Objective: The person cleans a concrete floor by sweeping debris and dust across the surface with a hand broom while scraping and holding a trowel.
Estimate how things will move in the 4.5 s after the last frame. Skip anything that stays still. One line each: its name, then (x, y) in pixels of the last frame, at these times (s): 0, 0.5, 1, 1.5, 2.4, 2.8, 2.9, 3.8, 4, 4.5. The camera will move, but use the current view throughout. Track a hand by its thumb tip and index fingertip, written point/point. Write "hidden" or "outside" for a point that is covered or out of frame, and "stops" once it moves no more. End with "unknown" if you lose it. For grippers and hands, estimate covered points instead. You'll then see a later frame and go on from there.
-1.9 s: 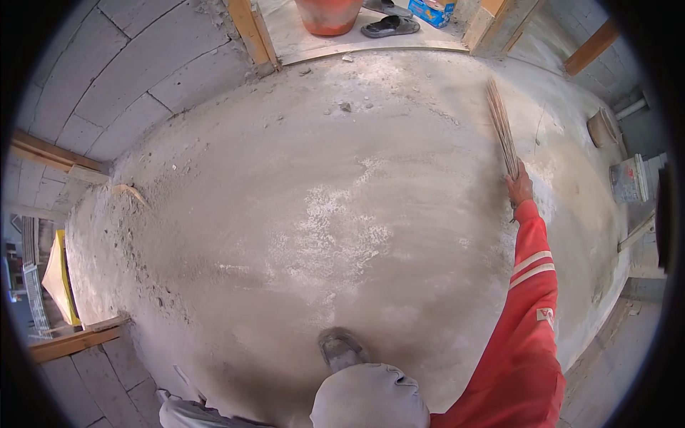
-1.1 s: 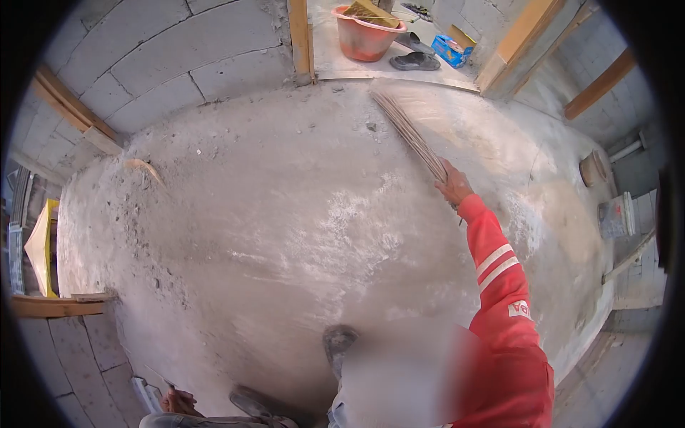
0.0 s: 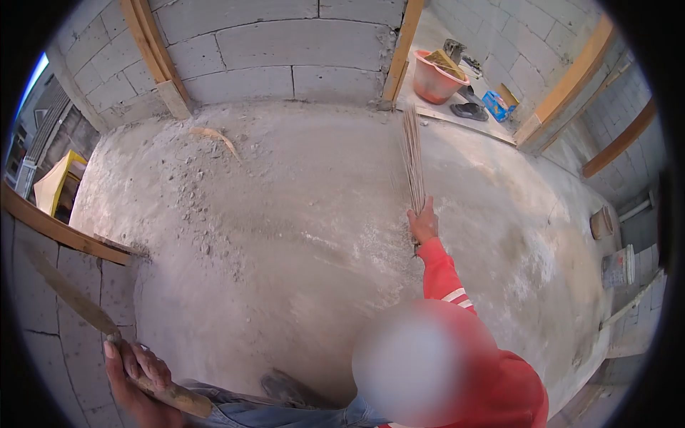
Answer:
stick hand broom: (414, 166) (420, 167) (399, 186) (443, 240) (285, 208) (401, 179) (423, 171) (300, 191) (276, 188) (300, 207)
wooden-handled metal trowel: (105, 326) (108, 317) (136, 282) (130, 277) (114, 297) (99, 318) (99, 317) (103, 300) (115, 302) (106, 289)
left hand: (103, 343)/(126, 365) (104, 334)/(125, 356) (126, 301)/(145, 325) (123, 296)/(140, 319) (108, 316)/(128, 346) (99, 333)/(112, 358) (99, 335)/(111, 359) (105, 319)/(113, 345) (116, 312)/(122, 342) (107, 298)/(113, 314)
right hand: (410, 212)/(428, 195) (429, 210)/(438, 191) (401, 245)/(417, 221) (432, 286)/(449, 266) (308, 255)/(317, 226) (402, 230)/(414, 212) (417, 210)/(428, 198) (311, 230)/(321, 204) (302, 235)/(306, 206) (374, 216)/(367, 194)

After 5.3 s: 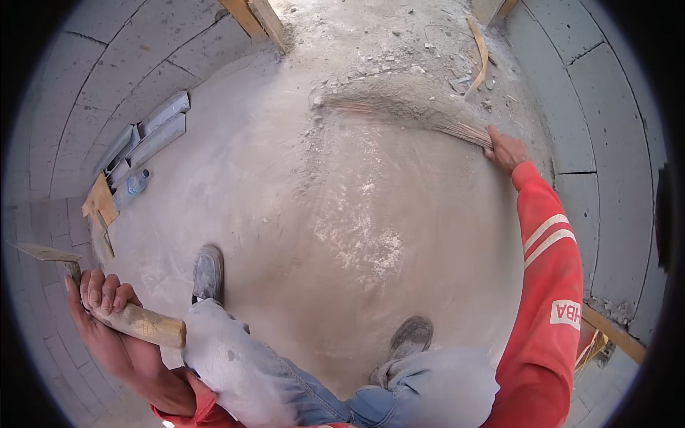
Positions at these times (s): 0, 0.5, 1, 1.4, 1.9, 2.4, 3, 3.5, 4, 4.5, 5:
stick hand broom: (423, 118) (433, 64) (468, 124) (422, 193) (294, 280) (265, 334) (251, 368) (222, 335) (226, 296) (208, 287) (256, 261)
wooden-handled metal trowel: (70, 263) outside outside outside outside outside outside outside outside outside outside
left hand: (69, 282)/(87, 301) outside outside outside outside outside outside outside outside outside outside
right hand: (488, 152)/(493, 133) (456, 95)/(469, 86) (487, 174)/(485, 182) (440, 261)/(441, 259) (357, 333)/(359, 310) (318, 347)/(298, 333) (302, 374)/(280, 366) (274, 356)/(254, 341) (271, 327)/(252, 307) (255, 309)/(237, 289) (322, 295)/(306, 274)

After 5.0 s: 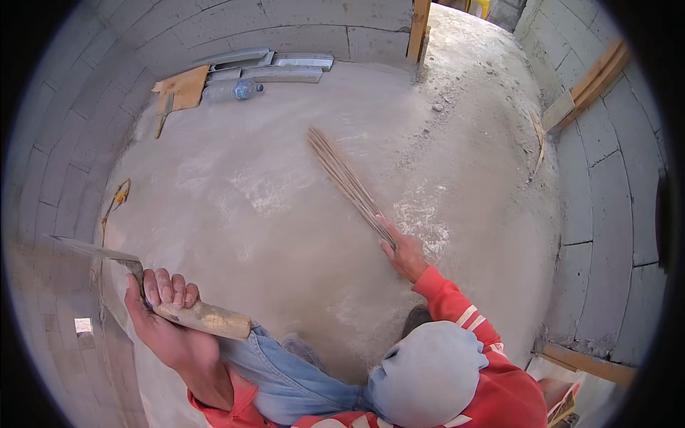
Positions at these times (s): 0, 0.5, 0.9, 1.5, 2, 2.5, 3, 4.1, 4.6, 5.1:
stick hand broom: (350, 185) (474, 144) (398, 229) (494, 177) (316, 213) (408, 145) (523, 187) (496, 141) (515, 95) (527, 152)
wooden-handled metal trowel: (128, 261) (153, 272) (266, 310) (331, 243) (331, 152) (343, 138) (398, 94) (289, 147) (352, 8) (441, 68)
thin curved wood strip: (539, 139) (539, 139) (539, 139) (539, 139) (539, 139) (539, 139) (539, 139) (539, 139) (525, 88) (522, 85)
left hand: (128, 277)/(151, 300) (159, 288)/(168, 310) (261, 328)/(267, 348) (324, 276)/(311, 303) (335, 175)/(342, 211) (341, 152)/(340, 180) (390, 104)/(383, 122) (295, 170)/(290, 184) (347, 11)/(336, 28) (429, 57)/(411, 56)
right hand: (385, 242)/(385, 215) (485, 185)/(488, 167) (446, 271)/(440, 248) (503, 231)/(508, 209) (348, 230)/(332, 215) (431, 190)/(432, 170) (511, 235)/(532, 227) (464, 133)/(479, 151) (501, 110)/(515, 115) (502, 171)/(520, 173)

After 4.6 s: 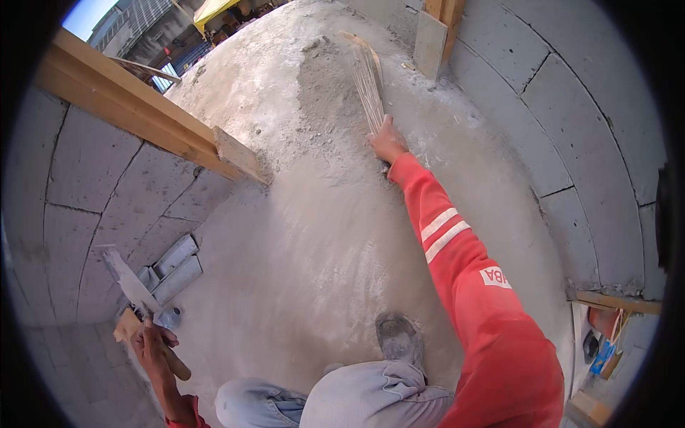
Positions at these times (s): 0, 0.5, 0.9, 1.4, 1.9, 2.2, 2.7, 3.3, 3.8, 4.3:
stick hand broom: (370, 96) (437, 159) (446, 192) (423, 228) (390, 249) (372, 163) (334, 111) (306, 142) (311, 141) (308, 266)
wooden-handled metal trowel: (139, 297) (261, 235) (323, 209) (268, 219) (233, 262) (230, 279) (224, 316) (232, 320) (235, 328) (234, 331)
left hand: (143, 320)/(161, 339) (237, 256)/(225, 277) (300, 215)/(280, 216) (253, 232)/(240, 237) (219, 275)/(209, 279) (215, 296)/(205, 300) (214, 333)/(205, 339) (221, 335)/(212, 339) (222, 344)/(214, 349) (223, 344)/(214, 349)
right hand: (370, 137)/(389, 121) (426, 216)/(447, 193) (424, 245)/(445, 228) (411, 280)/(430, 263) (462, 280)/(451, 259) (432, 177)/(415, 156) (351, 127)/(358, 116) (334, 179)/(334, 147) (344, 183)/(339, 155) (384, 286)/(362, 265)

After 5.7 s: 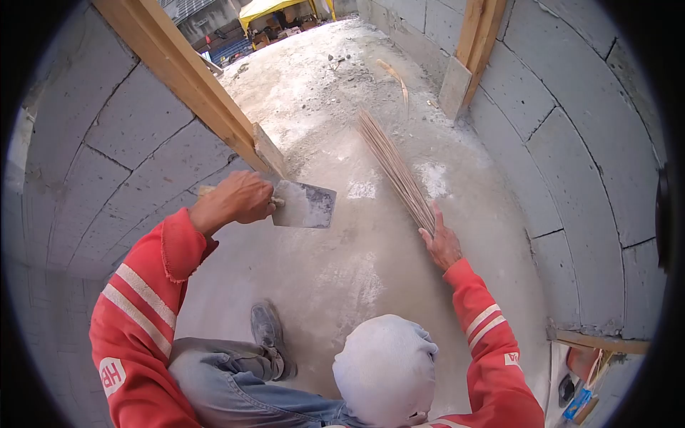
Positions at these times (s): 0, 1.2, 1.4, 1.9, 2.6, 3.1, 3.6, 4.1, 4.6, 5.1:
stick hand broom: (398, 177) (365, 201) (401, 219) (418, 149) (404, 144) (367, 110) (356, 58) (352, 114) (345, 124) (347, 156)
wooden-handled metal trowel: (293, 203) (292, 85) (281, 88) (301, 77) (302, 155) (267, 268) (284, 260) (234, 161) (251, 183) (254, 178)
thin curved wood strip: (399, 80) (399, 80) (399, 80) (399, 80) (399, 80) (388, 76) (375, 52) (372, 61) stops
left hand: (272, 207)/(252, 202) (277, 102)/(261, 114) (269, 102)/(254, 115) (293, 94)/(277, 111) (279, 161)/(261, 164) (252, 277)/(255, 293) (277, 279)/(279, 296) (212, 174)/(199, 187) (230, 201)/(215, 203) (232, 197)/(218, 199)
right hand: (424, 230)/(435, 202) (349, 250)/(377, 238) (367, 252)/(396, 248) (421, 204)/(440, 180) (440, 196)/(441, 170) (417, 118)/(405, 105) (369, 71)/(373, 67) (395, 142)/(391, 125) (399, 130)/(385, 116) (403, 137)/(384, 128)

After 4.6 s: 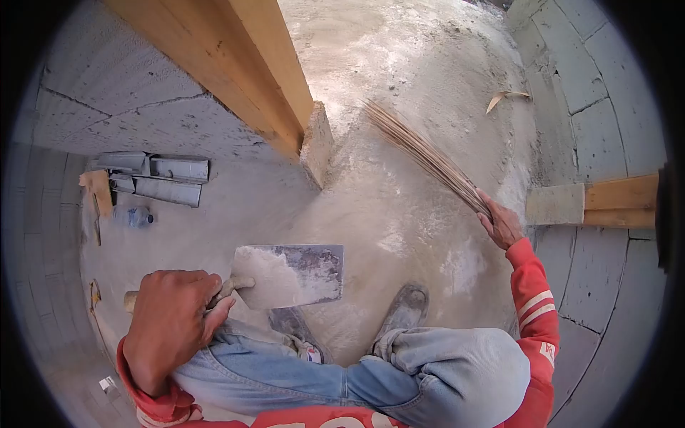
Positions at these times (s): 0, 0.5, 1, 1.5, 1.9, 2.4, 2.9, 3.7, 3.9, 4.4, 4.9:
stick hand broom: (430, 158) (407, 193) (415, 175) (424, 152) (424, 138) (388, 146) (415, 165) (477, 161) (424, 254) (494, 155) (476, 120)
wooden-handled metal trowel: (270, 278) (277, 273) (276, 273) (278, 263) (274, 262) (270, 259) (261, 263) (270, 260) (271, 254) (287, 257) (350, 247)
left hand: (231, 307)/(206, 303) (234, 301)/(212, 293) (236, 300)/(213, 295) (236, 290)/(212, 287) (233, 289)/(208, 287) (228, 287)/(206, 290) (220, 293)/(198, 295) (229, 288)/(205, 290) (225, 284)/(202, 285) (247, 284)/(223, 284) (305, 270)/(279, 274)
right hand: (481, 217)/(479, 191) (477, 221)/(467, 197) (485, 205)/(475, 181) (483, 190)/(476, 166) (476, 191)/(474, 165) (445, 189)/(440, 164) (459, 232)/(465, 203) (488, 227)/(498, 206) (470, 302)/(473, 280) (503, 216)/(515, 198) (487, 187)/(504, 167)

